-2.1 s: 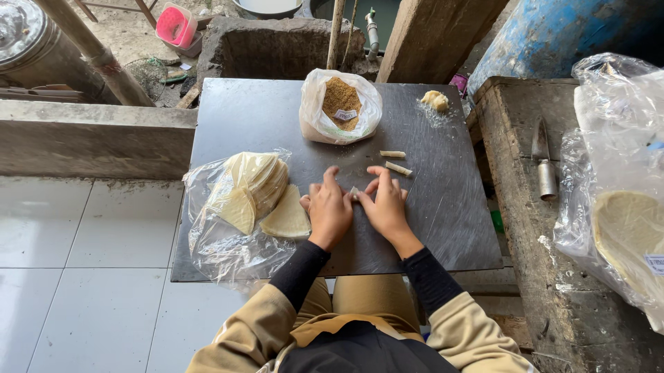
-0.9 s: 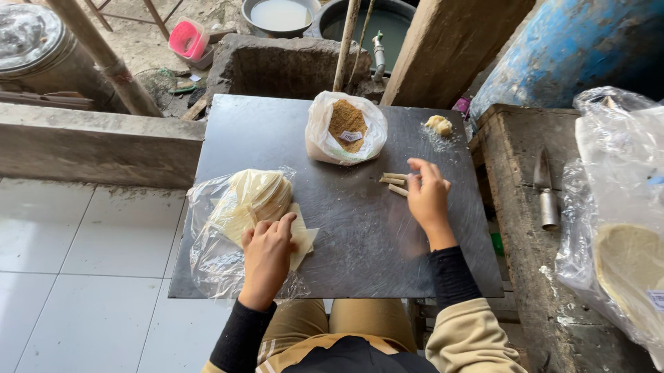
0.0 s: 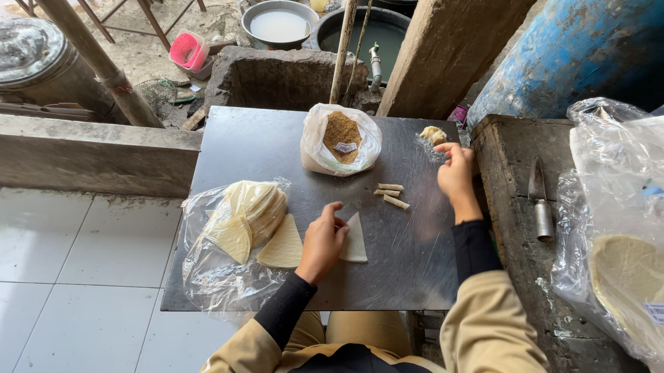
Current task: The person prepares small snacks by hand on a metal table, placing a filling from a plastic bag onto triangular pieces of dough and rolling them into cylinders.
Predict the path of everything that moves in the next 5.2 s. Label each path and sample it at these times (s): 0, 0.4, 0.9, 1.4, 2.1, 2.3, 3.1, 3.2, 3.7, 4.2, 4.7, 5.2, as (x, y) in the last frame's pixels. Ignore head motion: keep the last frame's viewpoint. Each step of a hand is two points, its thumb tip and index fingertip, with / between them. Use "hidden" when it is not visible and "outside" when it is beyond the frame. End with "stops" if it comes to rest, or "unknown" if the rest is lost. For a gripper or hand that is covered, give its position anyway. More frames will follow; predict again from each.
small white paper scoop: (345, 147) (345, 147) (345, 147) (345, 147) (339, 146) (335, 148) (340, 142) (345, 140) (346, 228) (350, 184) (355, 145) (342, 144)
left hand: (347, 227)/(341, 204) (339, 229)/(325, 202) (333, 240)/(323, 213) (334, 240)/(324, 214) (332, 239)/(322, 215) (333, 239)/(323, 215) (333, 239)/(323, 216) (332, 240)/(322, 216) (331, 245)/(317, 220) (330, 244)/(320, 217) (336, 243)/(323, 210) (339, 240)/(336, 208)
right hand: (443, 170)/(432, 153) (376, 218)/(356, 207) (363, 215)/(350, 206) (359, 219)/(346, 205) (350, 137)/(334, 122) (347, 138)/(332, 124) (350, 135)/(344, 114) (358, 134)/(354, 113) (360, 221)/(351, 199) (351, 240)/(341, 224) (359, 141)/(364, 120) (367, 231)/(368, 208)

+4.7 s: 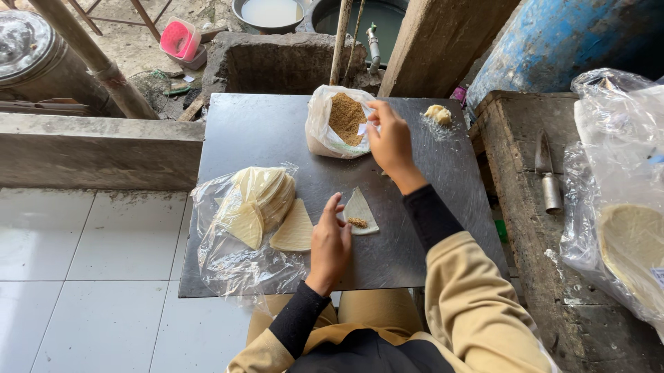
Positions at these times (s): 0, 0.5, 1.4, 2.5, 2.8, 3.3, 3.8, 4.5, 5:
triangular dough wrapper: (359, 216) (359, 216) (361, 211) (360, 211) (358, 205) (358, 207) (357, 204) (360, 201) (354, 189)
left hand: (347, 226)/(334, 194) (351, 224)/(347, 192) (354, 223)/(348, 194) (354, 222)/(357, 200) (353, 215)/(352, 191) (353, 218)/(353, 197) (353, 214)/(353, 194) (351, 207)/(354, 193) (350, 184)/(331, 159)
right hand: (367, 124)/(371, 103) (378, 213)/(378, 190) (381, 231)/(374, 209) (361, 230)/(366, 194) (360, 215)/(363, 186) (363, 219)/(365, 193) (362, 216)/(363, 192) (363, 208)/(361, 191) (354, 179)/(364, 161)

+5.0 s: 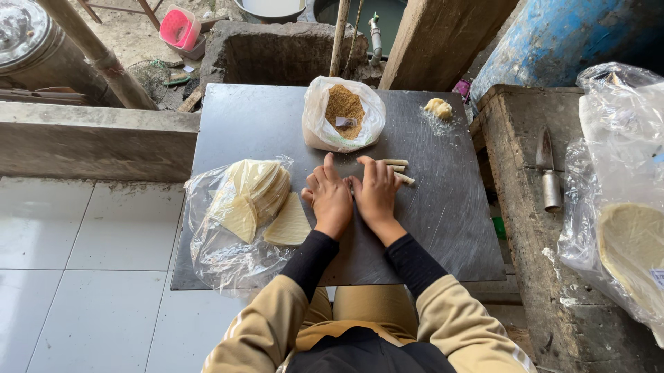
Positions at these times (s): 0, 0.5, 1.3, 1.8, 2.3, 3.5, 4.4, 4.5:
triangular dough wrapper: (351, 188) (346, 191) (411, 169) stops
triangular dough wrapper: hidden hidden (302, 225) (305, 227) (303, 229) (347, 211) stops
left hand: (347, 182)/(327, 156) (323, 193)/(316, 170) (290, 228)/(292, 201) (292, 227)/(295, 202) (292, 234)/(291, 206) (344, 210)/(332, 182) (335, 221)/(326, 196) (335, 222)/(325, 197)
right hand: (351, 177)/(360, 159) (351, 193)/(351, 175) (415, 166)/(414, 153) (436, 158)/(437, 146) (455, 142)/(452, 115) (383, 197)/(366, 185) (364, 197)/(351, 185) (365, 193)/(355, 182)

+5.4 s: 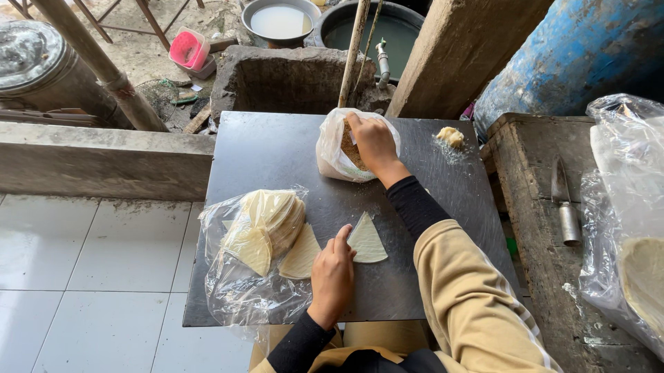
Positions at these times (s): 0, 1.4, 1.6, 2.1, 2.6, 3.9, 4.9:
small white paper scoop: hidden hidden hidden (398, 159) (370, 147) stops
left hand: (352, 251)/(346, 227) (348, 249)/(339, 223) (349, 250)/(338, 223) (353, 247)/(347, 224) (361, 247)/(352, 220) (360, 248)/(367, 231) (362, 242)/(357, 214)
right hand: (358, 128)/(351, 115) (366, 251)/(356, 241) (371, 254)/(360, 244) (395, 163)/(396, 147) (389, 217)/(392, 195) (371, 255)/(376, 224) (369, 246)/(372, 217)

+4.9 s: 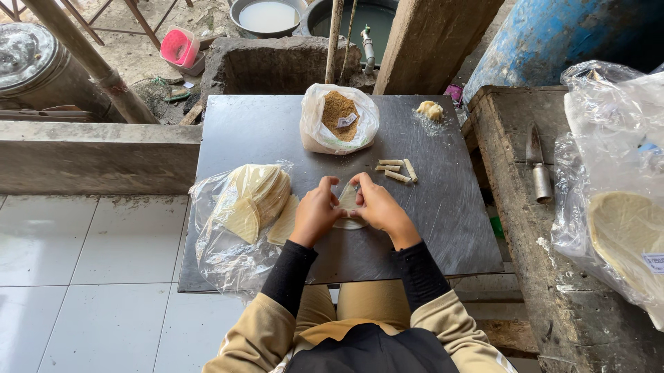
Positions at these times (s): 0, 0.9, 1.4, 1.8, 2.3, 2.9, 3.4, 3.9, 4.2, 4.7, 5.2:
triangular dough wrapper: (349, 202) (349, 202) (349, 202) (348, 201) (349, 207) (349, 203) (373, 186) (395, 170) stops
left hand: (344, 210)/(337, 183) (341, 209)/(345, 193) (342, 210)/(343, 196) (345, 211)/(338, 193) (343, 215)/(338, 200) (334, 204)/(309, 173) (337, 233)/(322, 203) (338, 232)/(321, 203) (338, 233)/(321, 204) stops
right hand: (351, 213)/(352, 186) (356, 214)/(354, 189) (355, 210)/(352, 187) (356, 209)/(359, 188) (353, 217)/(355, 196) (349, 201)/(353, 178) (388, 181)/(372, 169) (366, 202)/(351, 189) (360, 206)/(345, 193) (354, 118)/(346, 118) (341, 112)/(341, 115)

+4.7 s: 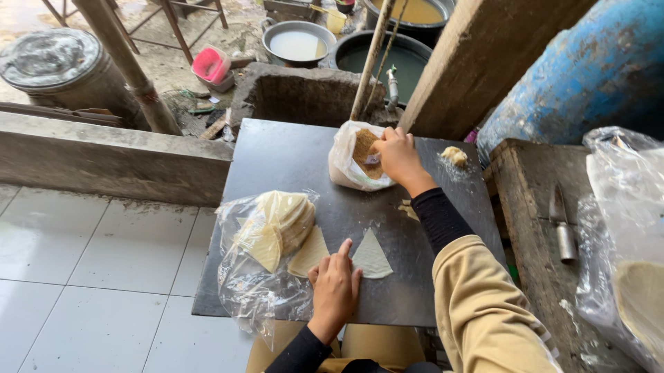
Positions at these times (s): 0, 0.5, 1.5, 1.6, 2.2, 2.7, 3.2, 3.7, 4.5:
small white paper scoop: (372, 159) (366, 152) (388, 236) (379, 252) (386, 244) (366, 165) (371, 161) stops
left hand: (359, 271)/(347, 241) (359, 271)/(347, 241) (356, 270)/(343, 242) (356, 270)/(343, 242) (356, 266)/(349, 241) (366, 263)/(363, 242) (368, 263)/(368, 249) stops
right hand: (382, 153)/(374, 152) (369, 146)/(368, 149) (398, 229)/(395, 227) (388, 246)/(384, 245) (397, 239)/(390, 237) (376, 174)/(378, 167) (387, 270)/(395, 266) (376, 265)/(378, 257) (375, 265)/(373, 258)

